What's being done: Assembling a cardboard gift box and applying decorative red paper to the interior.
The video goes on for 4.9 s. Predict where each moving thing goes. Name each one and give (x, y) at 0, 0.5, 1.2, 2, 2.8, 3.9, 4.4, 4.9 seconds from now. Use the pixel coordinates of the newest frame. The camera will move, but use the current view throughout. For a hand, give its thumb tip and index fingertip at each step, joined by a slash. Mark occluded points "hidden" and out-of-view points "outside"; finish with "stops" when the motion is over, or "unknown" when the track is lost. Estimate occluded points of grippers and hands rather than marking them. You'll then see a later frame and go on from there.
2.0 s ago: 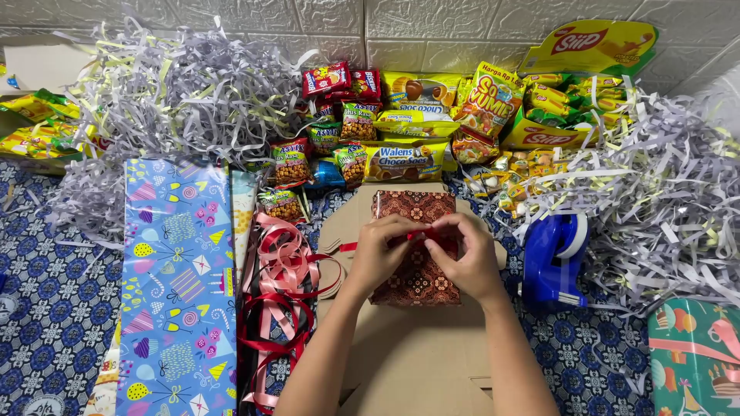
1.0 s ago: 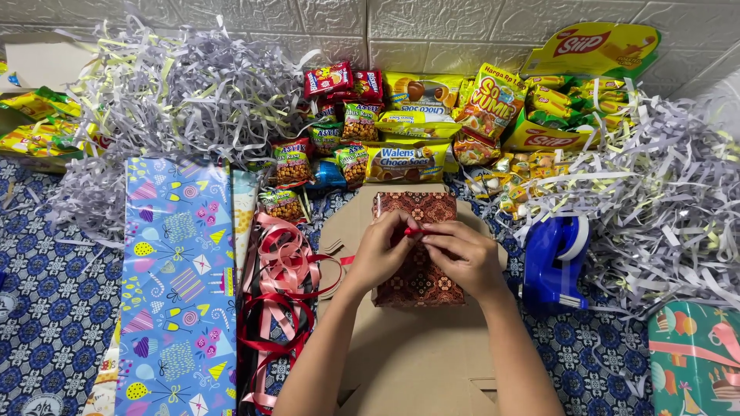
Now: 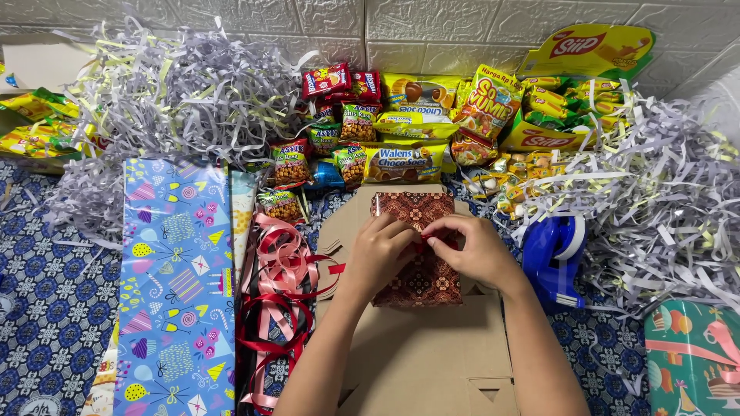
brown batik-wrapped gift with red ribbon: (416, 250) (418, 249) (412, 248) (416, 249) (414, 246) (670, 336) (693, 350) (716, 365)
left hand: (413, 252)/(413, 240) (399, 251)/(403, 246) (385, 266)/(384, 264) (387, 219)/(363, 204) (368, 219)/(352, 206) (438, 306)/(450, 276) (422, 294)/(435, 283) (369, 266)/(363, 253)
right hand: (435, 245)/(425, 236) (434, 222)/(431, 222) (437, 213)/(438, 213) (452, 209)/(454, 199) (461, 219)/(468, 201) outside unknown

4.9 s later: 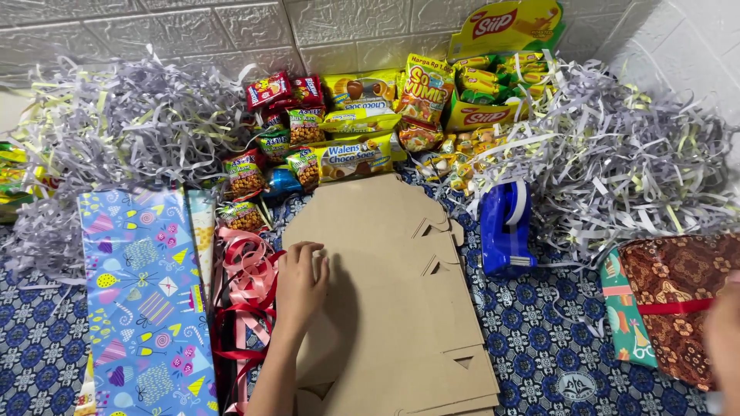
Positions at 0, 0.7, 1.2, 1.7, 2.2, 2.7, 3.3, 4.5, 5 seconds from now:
die-cut cardboard gift box with red printed side: (384, 306) (383, 317) (382, 313) (365, 177) (353, 181) (352, 179) (351, 179) (358, 179) (356, 178)
left hand: (328, 261)/(321, 250) (312, 261)/(277, 245) (300, 254)/(278, 245) (348, 258)/(340, 232) (393, 266)/(385, 233) (389, 264)/(398, 241) (383, 269)/(382, 245) (399, 267)/(392, 244) (395, 269)/(397, 240)
right hand: (726, 294)/(725, 282) (440, 254)/(452, 242) (461, 257)/(466, 248) (449, 132)/(456, 118) (419, 198)/(433, 169) (408, 249)/(431, 206) (402, 270)/(393, 236) (410, 263)/(407, 255) (408, 262)/(405, 257)

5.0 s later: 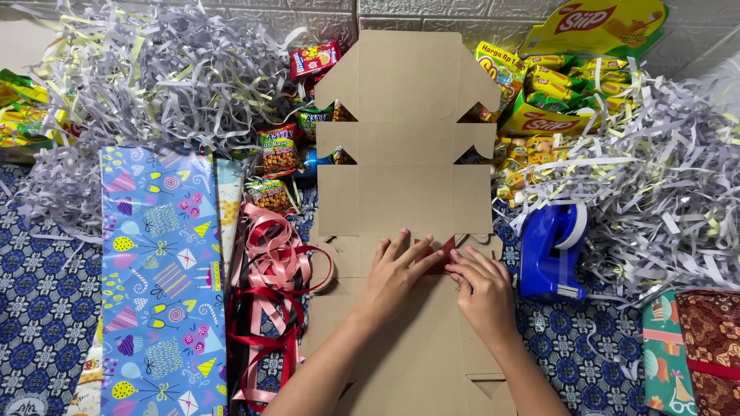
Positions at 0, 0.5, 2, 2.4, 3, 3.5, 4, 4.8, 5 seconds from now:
die-cut cardboard gift box with red printed side: (406, 176) (405, 177) (406, 178) (405, 178) (405, 176) (402, 176) (405, 177) (409, 193) (409, 188)
left hand: (432, 280)/(440, 250) (425, 276)/(433, 255) (349, 251)/(358, 242) (379, 257)/(362, 247) (368, 263)/(369, 257) (366, 269)/(370, 251) (371, 276)/(377, 258) (383, 270)/(381, 261) (380, 243)/(377, 236)
right hand: (447, 274)/(445, 268) (437, 282)/(440, 254) (432, 277)/(433, 260) (433, 278)/(432, 260) (431, 275)/(434, 258) (429, 277)/(426, 262) (433, 277)/(429, 258) (453, 279)/(436, 268) (450, 250)/(449, 238)

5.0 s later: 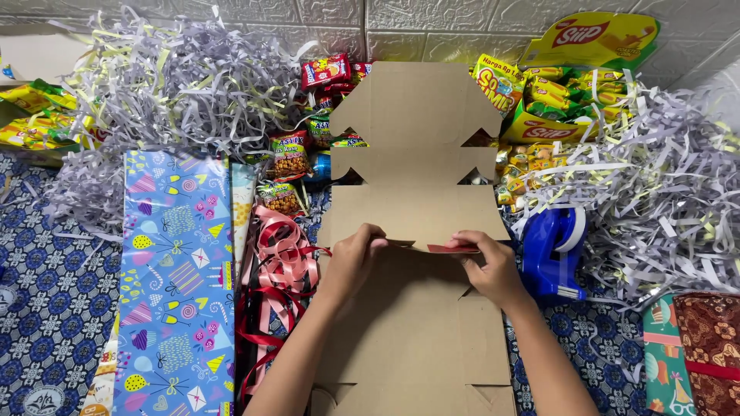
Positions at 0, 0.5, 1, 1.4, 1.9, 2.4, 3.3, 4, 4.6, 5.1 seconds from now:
die-cut cardboard gift box with red printed side: (413, 191) (417, 192) (415, 201) (413, 199) (411, 199) (415, 200) (414, 199) (412, 225) stops
left hand: (385, 243)/(382, 236) (396, 263)/(393, 234) (402, 259)/(397, 264) (398, 263)/(394, 256) (424, 279)/(431, 245) (420, 284)/(431, 245) (440, 276)/(444, 243) (451, 325)/(449, 303) (444, 333)/(450, 282) (442, 332)/(451, 287)
right hand: (452, 250)/(452, 238) (460, 238)/(470, 227) (450, 250)/(452, 246) (443, 247)/(443, 226) (438, 248)/(441, 222) (428, 283)/(440, 252) (448, 292)/(449, 264) (472, 264)/(505, 227) (474, 281)/(476, 231) (439, 269)/(445, 230)

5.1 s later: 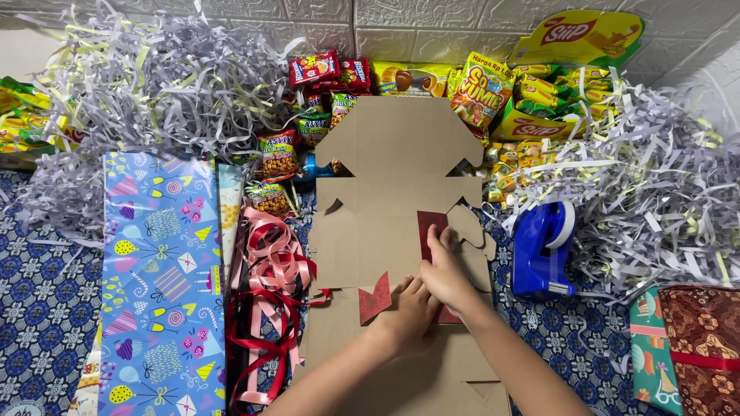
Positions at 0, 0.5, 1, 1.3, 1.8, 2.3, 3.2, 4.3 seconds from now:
left hand: (433, 331)/(441, 285) (433, 326)/(434, 278) (452, 326)/(440, 278) (453, 331)/(436, 275) (452, 330)/(447, 277) (333, 256)/(307, 235) (375, 250)/(351, 221) (355, 254)/(368, 232)
right hand: (429, 267)/(434, 228) (448, 275)/(428, 235) (453, 246)/(434, 225) (440, 252)/(433, 224) (448, 278)/(438, 261) (430, 276)/(437, 256) (426, 275)/(435, 254) (418, 242)/(419, 236)

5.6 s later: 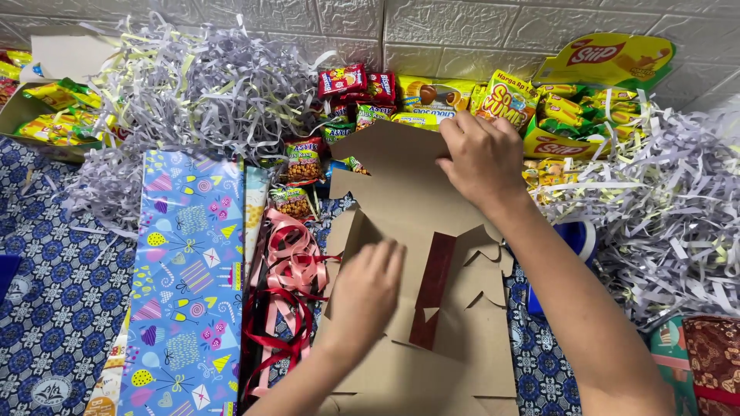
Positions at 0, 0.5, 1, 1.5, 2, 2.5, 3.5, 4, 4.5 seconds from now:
die-cut cardboard gift box with red printed side: (399, 235) (403, 249) (413, 264) (424, 269) (418, 292) stops
left hand: (391, 272)/(398, 240) (444, 302)/(424, 244) (467, 308)/(449, 266) (433, 265)/(421, 255) (325, 245)/(319, 225) (425, 283)/(424, 244) (428, 299)/(413, 237) (401, 262)/(399, 228) (365, 233)/(383, 208)
right hand: (450, 157)/(450, 133) (450, 211)/(446, 200) (455, 248)/(420, 216) (492, 281)/(428, 247) (474, 342)/(422, 307) (427, 334)/(419, 308) (434, 278)/(430, 245) (439, 280)/(437, 245) (480, 286)/(443, 259)

